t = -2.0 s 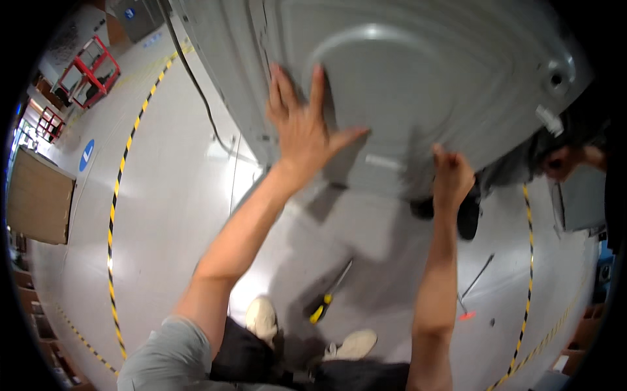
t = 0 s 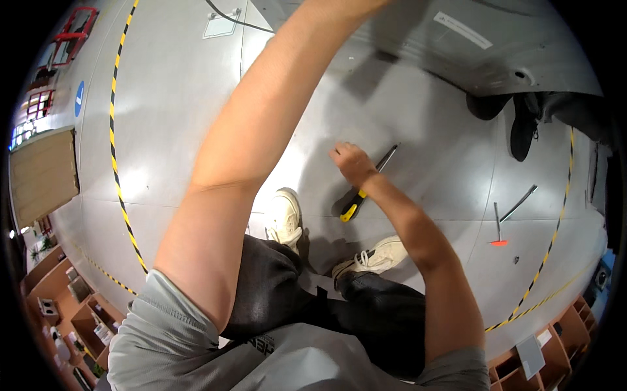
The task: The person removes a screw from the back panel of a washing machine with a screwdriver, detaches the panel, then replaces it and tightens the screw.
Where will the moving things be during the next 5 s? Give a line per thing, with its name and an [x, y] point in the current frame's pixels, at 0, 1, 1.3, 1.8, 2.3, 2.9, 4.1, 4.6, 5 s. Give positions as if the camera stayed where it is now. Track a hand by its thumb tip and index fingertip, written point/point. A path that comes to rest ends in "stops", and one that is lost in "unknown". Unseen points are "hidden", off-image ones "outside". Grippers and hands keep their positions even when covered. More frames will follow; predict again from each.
yellow and black screwdriver: [364, 191] [364, 191] [364, 191] [364, 191] [364, 191] [364, 191] [363, 193] [565, 222] hidden

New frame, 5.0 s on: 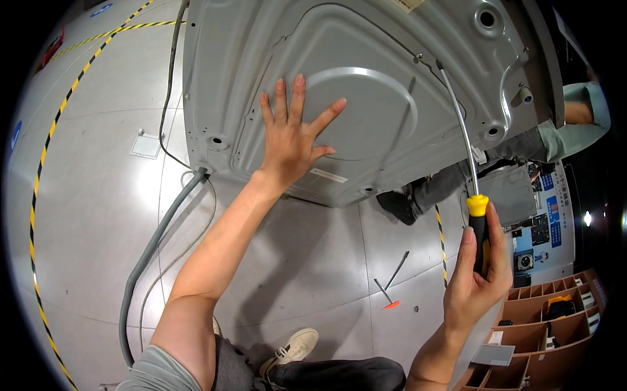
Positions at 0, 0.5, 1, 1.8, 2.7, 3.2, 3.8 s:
yellow and black screwdriver: [476, 198] [461, 182] [449, 185] [471, 169] [474, 169] [479, 168] [481, 167]
right hand: [471, 236]/[489, 208] [468, 218]/[485, 190] [459, 229]/[484, 188] [472, 251]/[499, 236] [482, 251]/[525, 241] [493, 246]/[532, 233] [487, 249]/[536, 240]

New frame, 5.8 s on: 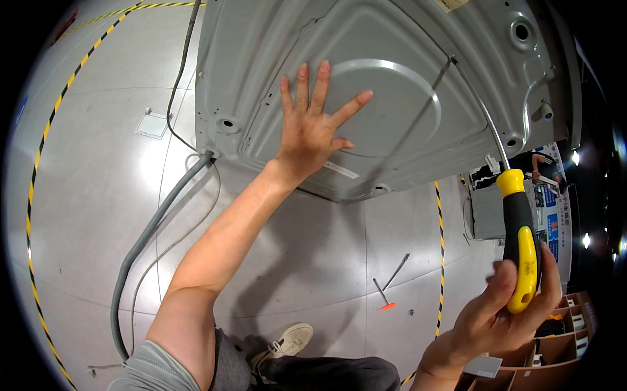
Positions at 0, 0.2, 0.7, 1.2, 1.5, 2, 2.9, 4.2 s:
yellow and black screwdriver: [509, 178] [509, 176] [521, 201] [478, 257] [441, 258] [409, 248] [329, 310] [359, 294]
left hand: [349, 146]/[369, 95] [349, 146]/[369, 96] [350, 147]/[372, 98] [348, 146]/[367, 97] [335, 145]/[350, 96] [344, 166]/[361, 136] [258, 282]/[259, 273] [293, 261]/[297, 265]
right hand: [506, 267]/[540, 251] [508, 273]/[545, 251] [535, 282]/[547, 268] [497, 330]/[516, 305] [468, 324]/[488, 290] [443, 283]/[455, 267] [348, 309]/[353, 305] [398, 302]/[385, 298]

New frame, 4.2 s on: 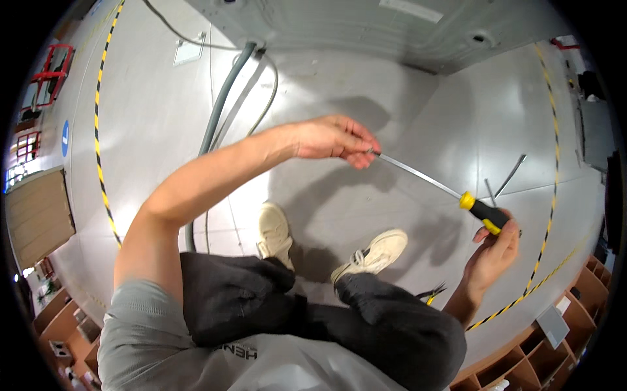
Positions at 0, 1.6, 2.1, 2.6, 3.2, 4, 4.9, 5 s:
yellow and black screwdriver: [464, 199] [501, 142] [509, 137] [512, 128] [463, 147] [411, 103] [404, 133] [410, 133]
small metal screw: [373, 152] [478, 21] [488, 19] [489, 9] [421, 47] [358, 45] [409, 50] [416, 49]
left hand: [369, 144]/[377, 151] outside outside outside outside/[361, 21] [343, 29]/[344, 37] [347, 12]/[334, 32] [349, 11]/[332, 33]
right hand: [514, 222]/[498, 211] [503, 183]/[506, 167] [510, 177]/[511, 163] [517, 167]/[515, 154] [472, 181]/[475, 168] [430, 123]/[426, 125] [408, 159]/[402, 152] [415, 160]/[408, 153]

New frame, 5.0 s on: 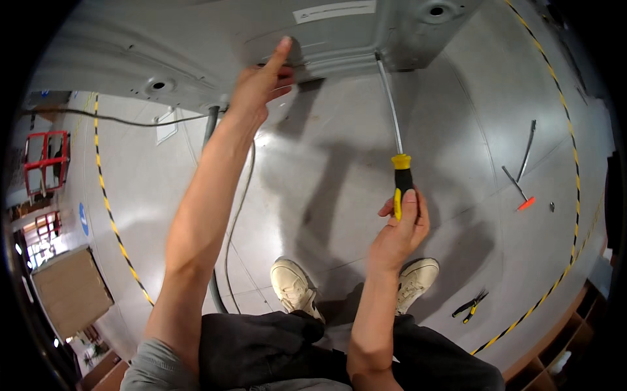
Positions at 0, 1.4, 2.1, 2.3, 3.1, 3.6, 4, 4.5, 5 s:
yellow and black screwdriver: [401, 158] [353, 150] [369, 164] [366, 163] [350, 150] [354, 150] [355, 152] [355, 149] [348, 149]
small metal screw: [376, 56] [313, 67] [335, 79] [326, 75] [312, 71] [315, 70] [318, 71] [317, 68] [314, 68]
left hand: [287, 42]/[287, 69] [285, 40]/[295, 65] [267, 58]/[288, 67] [264, 53]/[284, 61] [261, 52]/[273, 53] stops
right hand: [412, 191]/[406, 181] [370, 176]/[362, 171] [387, 190]/[377, 185] [385, 189]/[375, 184] [369, 175]/[360, 178] [374, 174]/[364, 181] [374, 176]/[364, 184] [375, 172]/[365, 179] [359, 175]/[358, 177]

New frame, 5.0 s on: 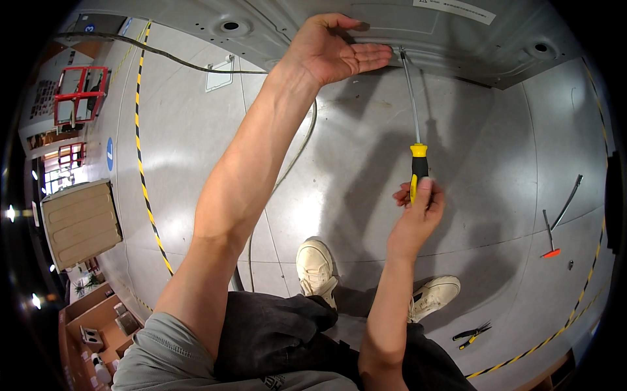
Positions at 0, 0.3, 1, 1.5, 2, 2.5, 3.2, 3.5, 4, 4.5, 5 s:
yellow and black screwdriver: [418, 148] [410, 147] [407, 147] [407, 146] [408, 144] [408, 143] [414, 141] [413, 142] [410, 141] [413, 139] [506, 216]
small metal screw: hidden hidden hidden hidden [353, 82] [353, 82] [353, 82] [353, 82] [353, 82] [353, 82] [413, 166]
left hand: [354, 22]/[362, 30] [355, 21]/[363, 30] [355, 22]/[366, 32] [356, 23]/[367, 34] [414, 105]/[419, 115] [418, 101]/[412, 108] [423, 89]/[418, 95] [421, 89]/[414, 93] [417, 81]/[413, 90] [420, 76]/[415, 88] [421, 177]/[413, 172]
right hand: [425, 178]/[420, 178] [424, 174]/[408, 175] [418, 170]/[407, 173] [423, 164]/[400, 165] [423, 162]/[402, 160] [425, 167]/[404, 165] [419, 162]/[408, 160] [418, 159]/[417, 156] [418, 157]/[407, 155] [408, 149]/[413, 145] [498, 226]/[500, 215]

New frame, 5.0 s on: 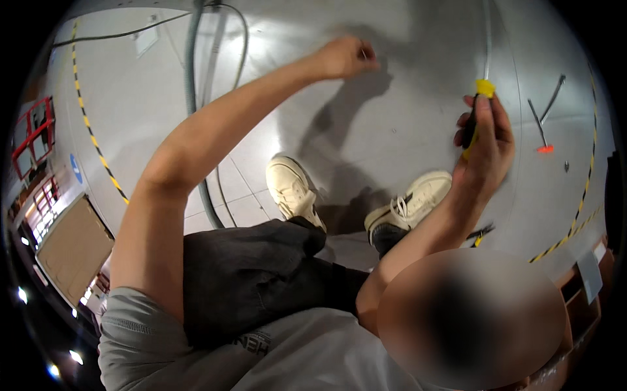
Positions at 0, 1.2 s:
yellow and black screwdriver: [485, 86] [443, 30]
right hand: [478, 95]/[478, 87] [438, 78]/[447, 26]

